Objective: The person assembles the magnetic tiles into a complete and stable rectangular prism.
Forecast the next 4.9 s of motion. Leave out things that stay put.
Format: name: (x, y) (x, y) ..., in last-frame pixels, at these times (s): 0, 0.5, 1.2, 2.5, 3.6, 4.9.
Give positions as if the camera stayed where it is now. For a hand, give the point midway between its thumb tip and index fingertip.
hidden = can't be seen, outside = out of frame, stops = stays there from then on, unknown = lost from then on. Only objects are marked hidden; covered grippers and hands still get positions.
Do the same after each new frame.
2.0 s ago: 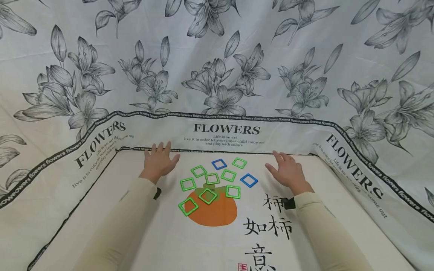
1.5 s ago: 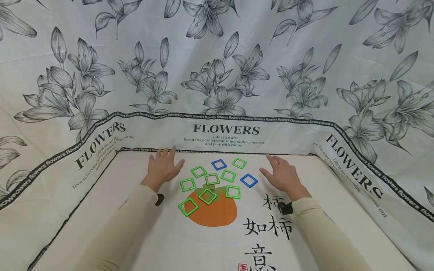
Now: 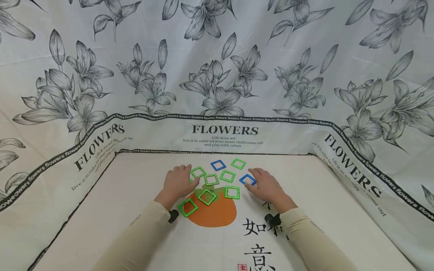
green square magnetic tile: (232, 193) (232, 193) (232, 193) (232, 193) (231, 198) (227, 200)
left hand: (201, 172) (205, 179) (210, 189) (216, 200) (219, 201) (221, 202)
right hand: (253, 176) (249, 180) (243, 185) (238, 190) (237, 198) (232, 201)

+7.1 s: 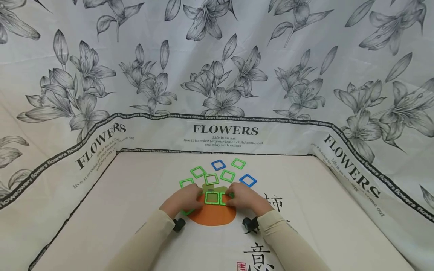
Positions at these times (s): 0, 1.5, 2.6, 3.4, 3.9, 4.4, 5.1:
green square magnetic tile: (187, 211) (191, 204) (193, 195) (195, 194) (196, 194) (199, 193) (202, 194)
left hand: (209, 200) (200, 205) (202, 198) (206, 195) (208, 193) (210, 193) (212, 193)

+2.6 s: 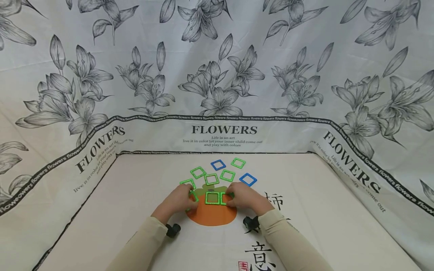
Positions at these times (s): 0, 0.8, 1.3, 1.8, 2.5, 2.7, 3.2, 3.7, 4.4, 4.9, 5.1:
green square magnetic tile: (193, 196) (195, 195) (196, 194) (199, 194) (201, 195) stops
left hand: (202, 198) (206, 195) (208, 193) (210, 193) (212, 193) (212, 193) (212, 192) (212, 189) stops
right hand: (232, 199) (232, 200) (231, 201) (231, 201) (231, 201) (231, 201) (230, 202) (230, 201) (230, 199) (239, 188) (242, 186)

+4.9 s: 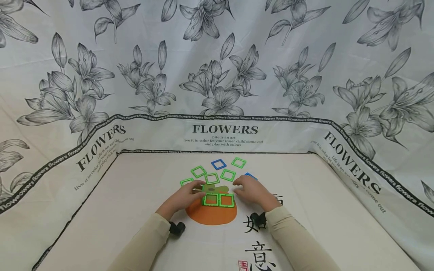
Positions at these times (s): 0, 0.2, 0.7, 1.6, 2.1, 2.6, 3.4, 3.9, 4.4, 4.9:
blue square magnetic tile: (249, 177) (249, 177) (246, 179) (247, 179) (247, 181) (246, 183) (246, 183) (246, 182) (242, 187) (238, 187)
right hand: (240, 187) (243, 185) (249, 182) (255, 185) (255, 186) (257, 190) (254, 184) (255, 181) (250, 182) (247, 184)

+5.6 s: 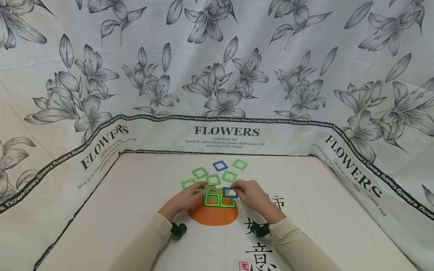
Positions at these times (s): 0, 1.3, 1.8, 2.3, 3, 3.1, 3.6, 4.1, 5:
blue square magnetic tile: (231, 193) (217, 201) (215, 203) stops
right hand: (239, 189) (226, 198) (223, 199) (222, 198) (220, 198) (219, 198) (220, 198) (220, 198) (226, 191)

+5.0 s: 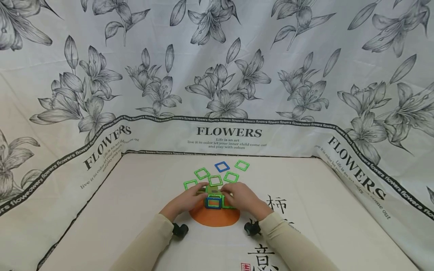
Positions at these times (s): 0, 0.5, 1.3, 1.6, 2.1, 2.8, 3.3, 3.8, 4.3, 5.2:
green square magnetic tile: (231, 177) (231, 177) (231, 177) (231, 177) (230, 178) (231, 180) (231, 182) (232, 184) (232, 184) (237, 188)
right hand: (228, 192) (233, 189) (235, 183) (235, 182) (237, 183) (238, 184) (239, 185) (239, 187) (241, 187) (243, 184)

